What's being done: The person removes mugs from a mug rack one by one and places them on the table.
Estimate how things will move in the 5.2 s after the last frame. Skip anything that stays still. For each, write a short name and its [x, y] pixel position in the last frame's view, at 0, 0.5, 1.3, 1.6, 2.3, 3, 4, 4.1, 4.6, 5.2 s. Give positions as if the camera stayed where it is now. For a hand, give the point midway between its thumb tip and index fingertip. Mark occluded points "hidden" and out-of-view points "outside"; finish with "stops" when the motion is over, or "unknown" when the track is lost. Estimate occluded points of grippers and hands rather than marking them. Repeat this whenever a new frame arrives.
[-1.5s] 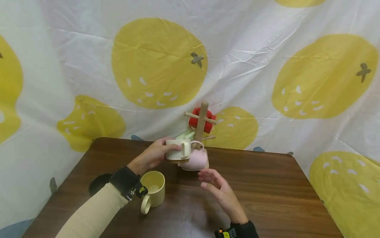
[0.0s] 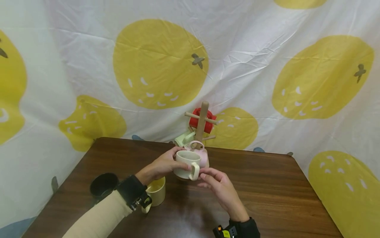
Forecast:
white ribbed mug: [187, 165] [190, 170] [191, 177] [190, 179] [189, 181] [187, 184] [183, 186] stops
left hand: [186, 156] [188, 161] [190, 169] [190, 171] [183, 165] [181, 160] stops
right hand: [195, 170] [195, 171] [191, 180] [190, 182] [187, 185] [183, 189] [179, 192] [179, 192] [180, 194] [181, 194]

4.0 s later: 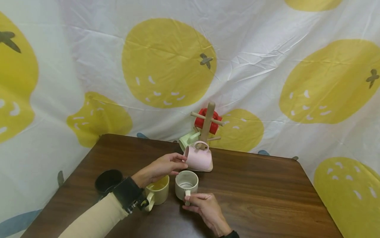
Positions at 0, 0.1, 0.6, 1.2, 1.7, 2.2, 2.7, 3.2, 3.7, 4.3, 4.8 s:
left hand: [185, 159] [184, 159] [184, 161] [185, 160] [186, 158] [186, 154] [188, 149] [188, 146] [189, 145] [190, 147] [192, 148]
right hand: [183, 192] [183, 192] [183, 194] [184, 194] [186, 194] [191, 193] [193, 195] [195, 194] [198, 192] stops

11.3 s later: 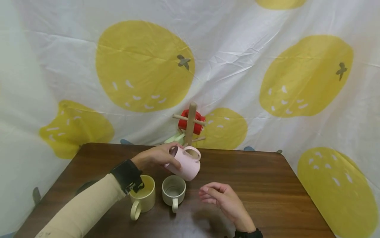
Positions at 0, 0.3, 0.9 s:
right hand: [199, 184] [203, 175] [206, 162]

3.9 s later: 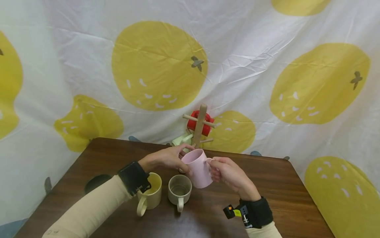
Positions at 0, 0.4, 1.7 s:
pink mug: [198, 169] [199, 168] [208, 168]
left hand: [190, 158] [188, 157] [174, 163]
right hand: [206, 163] [208, 162] [216, 166]

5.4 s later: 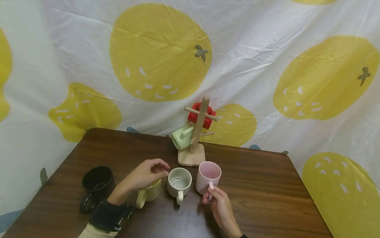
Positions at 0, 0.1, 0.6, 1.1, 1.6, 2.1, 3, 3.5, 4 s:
left hand: [168, 168] [168, 168] [169, 170] [168, 171] [166, 172] [168, 166] [171, 151] [173, 144] [174, 137]
right hand: [203, 185] [203, 186] [203, 187] [202, 190] [206, 189] [216, 184] stops

